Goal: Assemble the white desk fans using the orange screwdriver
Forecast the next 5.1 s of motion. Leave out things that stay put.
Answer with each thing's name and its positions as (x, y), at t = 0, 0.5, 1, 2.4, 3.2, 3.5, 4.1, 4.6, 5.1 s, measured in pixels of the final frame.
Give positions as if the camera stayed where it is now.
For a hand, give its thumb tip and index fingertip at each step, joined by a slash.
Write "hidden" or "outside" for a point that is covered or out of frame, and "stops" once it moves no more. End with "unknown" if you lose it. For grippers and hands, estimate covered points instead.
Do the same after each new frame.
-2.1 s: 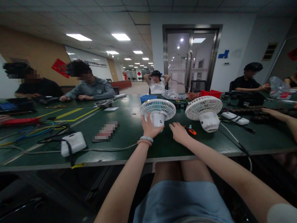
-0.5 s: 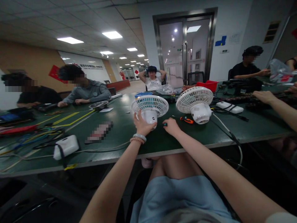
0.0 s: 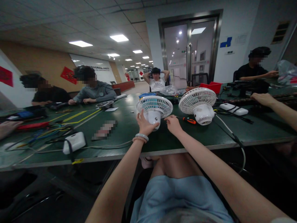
small teal and black fan part: (166, 119) (162, 113) (159, 118) (158, 118) (161, 118) (162, 118) (159, 118) stops
left hand: (158, 124)/(143, 110) (154, 115)/(138, 110) (155, 118)/(141, 113) (155, 118)/(143, 114) (158, 122)/(160, 117) stops
right hand: (168, 121)/(164, 120) (161, 115)/(159, 110) (161, 120)/(156, 115) (159, 119)/(156, 116) (160, 120)/(160, 113) (166, 122)/(165, 118) (165, 129)/(164, 128) (165, 122)/(162, 122) (162, 118)/(160, 117)

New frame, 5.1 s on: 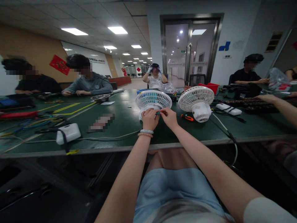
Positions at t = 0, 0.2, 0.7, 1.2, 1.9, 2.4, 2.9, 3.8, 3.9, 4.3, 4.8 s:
right hand: (162, 113)/(160, 112) (161, 112)/(160, 111) (161, 112)/(160, 112) (161, 113)/(159, 113) (161, 113)/(159, 114) (160, 114)/(158, 114) (161, 115)/(158, 115) (162, 115)/(159, 115) (162, 116)/(159, 115) (169, 113)/(166, 112) (186, 117)/(185, 116)

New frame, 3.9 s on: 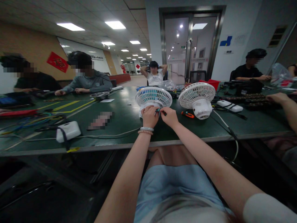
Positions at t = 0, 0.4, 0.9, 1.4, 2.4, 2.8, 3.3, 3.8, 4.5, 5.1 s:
orange and black screwdriver: (187, 115) (187, 115) (184, 113) (181, 113) (186, 108) (188, 106) (187, 102) (187, 100) (182, 102) (181, 103)
right hand: (162, 113)/(159, 113) (169, 110)/(166, 109) (186, 114)/(186, 113) (184, 113)/(184, 113) (187, 107)/(187, 105) (187, 107)/(188, 104) (188, 97)/(188, 97) (192, 96)/(191, 97) (182, 98)/(184, 99) (182, 99)/(184, 99)

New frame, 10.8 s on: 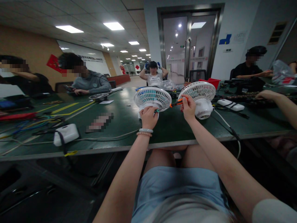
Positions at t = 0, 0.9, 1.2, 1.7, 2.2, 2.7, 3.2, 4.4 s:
orange and black screwdriver: (179, 103) (179, 102) (180, 103) (179, 104) (177, 118) (174, 122) (176, 117) (186, 121)
right hand: (184, 98)/(182, 96) (184, 97)/(184, 100) (183, 96)/(180, 100) (178, 98)/(174, 103) (165, 114)/(160, 113) (163, 120)/(159, 115) (175, 112)/(175, 113) (160, 107)/(158, 111)

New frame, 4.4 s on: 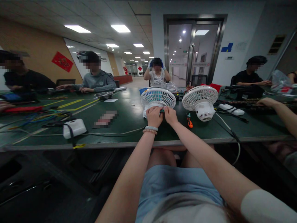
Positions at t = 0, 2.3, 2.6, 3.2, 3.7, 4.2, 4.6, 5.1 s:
left hand: (162, 113)/(164, 108) (147, 105)/(146, 103) (154, 108)/(146, 101) (160, 109)/(146, 100) (159, 109)/(146, 100) (155, 108)/(142, 102) (150, 107)/(144, 105) (149, 106)/(149, 105)
right hand: (165, 107)/(163, 111) (161, 117)/(161, 113) (161, 120)/(160, 115) (162, 117)/(161, 111) (163, 119)/(162, 113) (164, 117)/(162, 112) stops

